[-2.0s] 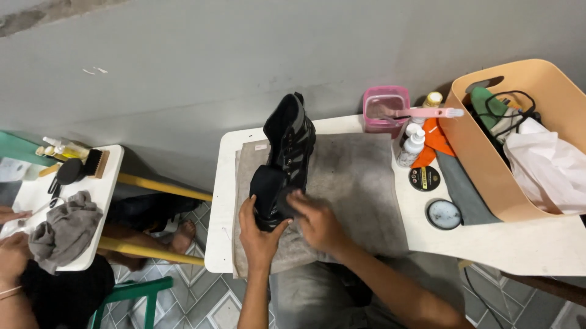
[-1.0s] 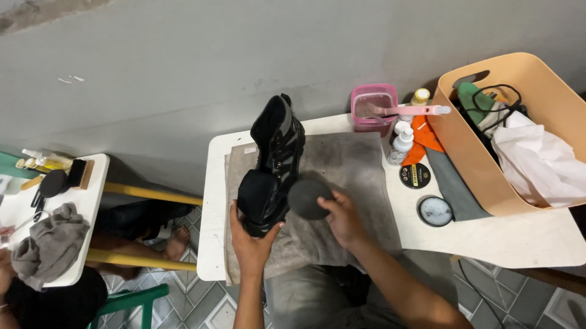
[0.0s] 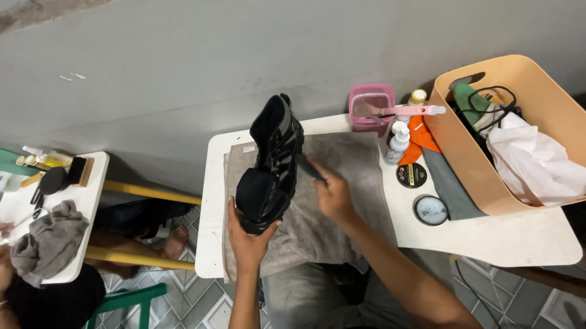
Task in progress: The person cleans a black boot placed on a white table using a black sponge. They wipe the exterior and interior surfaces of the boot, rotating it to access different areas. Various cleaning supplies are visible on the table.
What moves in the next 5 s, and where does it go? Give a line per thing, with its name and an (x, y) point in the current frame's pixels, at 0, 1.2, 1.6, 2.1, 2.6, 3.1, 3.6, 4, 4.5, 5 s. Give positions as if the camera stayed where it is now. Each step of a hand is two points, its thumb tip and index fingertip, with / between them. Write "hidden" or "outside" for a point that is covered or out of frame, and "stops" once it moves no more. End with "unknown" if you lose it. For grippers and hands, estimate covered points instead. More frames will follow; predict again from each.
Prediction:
round black sponge: (310, 169) (299, 195) (312, 170) (304, 173) (293, 200) (294, 186) (297, 178) (296, 185) (297, 181) (290, 190)
right hand: (315, 181)/(310, 159) (309, 190)/(297, 180) (317, 173)/(313, 159) (307, 185)/(299, 166) (300, 202)/(283, 195) (291, 196)/(284, 177) (293, 182)/(290, 174) (299, 187)/(292, 183) (300, 183)/(293, 180) (289, 191)/(283, 187)

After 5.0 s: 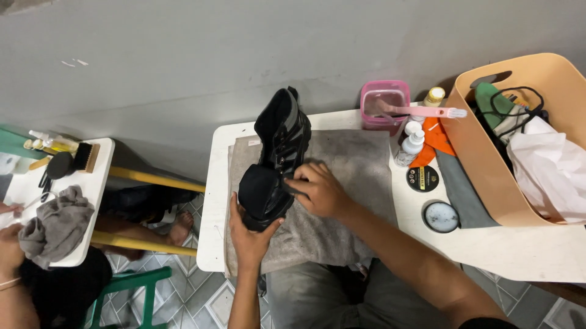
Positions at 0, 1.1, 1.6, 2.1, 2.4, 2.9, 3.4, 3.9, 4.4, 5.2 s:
round black sponge: (294, 188) (297, 177) (305, 174) (308, 173) (308, 173) (306, 171) (324, 162) (325, 148) (314, 162) (311, 164)
right hand: (293, 190)/(287, 185) (305, 184)/(292, 176) (309, 177)/(297, 169) (306, 177)/(298, 170) (308, 178)/(296, 169) (303, 175)/(296, 169) (329, 151)/(310, 155) (334, 139)/(328, 132) (310, 157)/(316, 140) (311, 156)/(313, 145)

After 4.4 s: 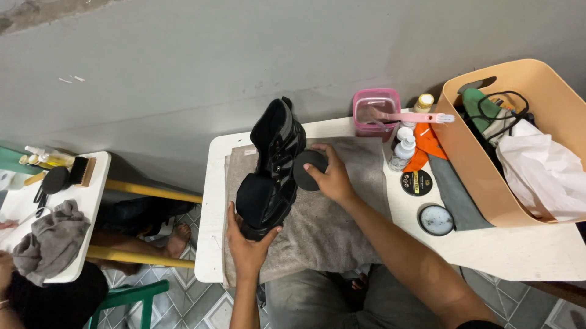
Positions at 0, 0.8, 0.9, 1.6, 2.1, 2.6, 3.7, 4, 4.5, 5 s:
round black sponge: (310, 170) (307, 172) (309, 169) (309, 171) (316, 161) (313, 161) (305, 178) (300, 186) (301, 193) (301, 180)
right hand: (306, 165)/(312, 148) (307, 164)/(308, 153) (309, 162)/(312, 150) (304, 177)/(307, 152) (311, 164)/(319, 144) (306, 170)/(314, 141) (300, 186)/(302, 164) (300, 195)/(298, 175) (302, 202)/(297, 187) (303, 188)/(299, 175)

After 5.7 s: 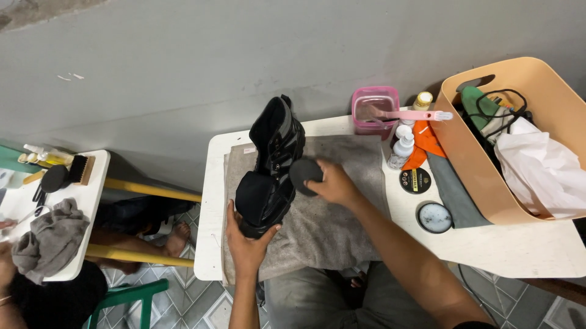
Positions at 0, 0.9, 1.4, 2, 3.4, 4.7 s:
round black sponge: (306, 176) (294, 192) (298, 193) (308, 169) (321, 140) (299, 142)
right hand: (305, 183)/(304, 167) (295, 196)/(291, 188) (302, 199)/(296, 191) (305, 170)/(298, 161) (331, 146)/(326, 150) (308, 148)/(302, 133)

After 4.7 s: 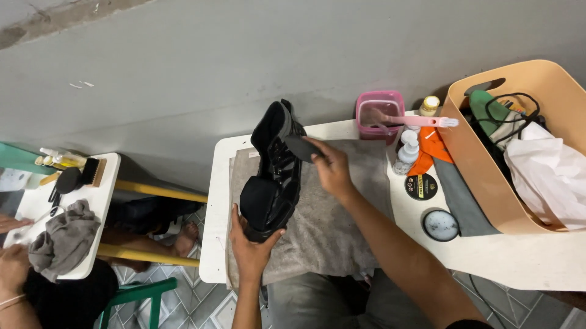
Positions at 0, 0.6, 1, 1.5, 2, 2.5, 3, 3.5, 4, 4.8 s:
round black sponge: (302, 148) (294, 187) (304, 162) (307, 156) (320, 143) (303, 171) (292, 183) (315, 186) (291, 222) (308, 243)
right hand: (312, 153)/(306, 138) (297, 189)/(291, 188) (306, 169)/(293, 152) (308, 162)/(301, 145) (319, 148)/(319, 128) (309, 168)/(302, 164) (300, 194)/(289, 179) (320, 198)/(311, 182) (307, 236)/(292, 218) (320, 247)/(299, 235)

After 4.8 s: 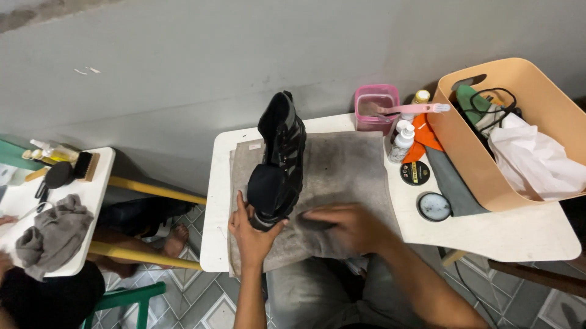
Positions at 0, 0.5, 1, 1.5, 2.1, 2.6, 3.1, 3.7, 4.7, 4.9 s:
black boot: (277, 161) (280, 157) (281, 158) (278, 159) (294, 160) (293, 163) (293, 163) (293, 163) (292, 169) (285, 172)
round black sponge: (316, 220) (427, 215) (427, 214) (459, 219) (313, 196) (355, 202) (354, 204) (356, 199) (361, 199) (362, 198)
left hand: (285, 226)/(238, 194) (267, 201)/(213, 171) (267, 174)/(233, 137) (272, 222)/(241, 192) (291, 219)/(271, 194) (260, 179)/(255, 168) (266, 163)/(255, 149) (260, 144)/(268, 129) (291, 170)/(270, 163) (257, 196)/(229, 182)
right hand: (327, 223)/(306, 214) (427, 233)/(421, 209) (441, 232)/(422, 209) (452, 221)/(461, 205) (320, 210)/(301, 201) (364, 202)/(358, 190) (363, 201)/(354, 187) (367, 198)/(358, 184) (374, 197)/(364, 189) (377, 194)/(365, 191)

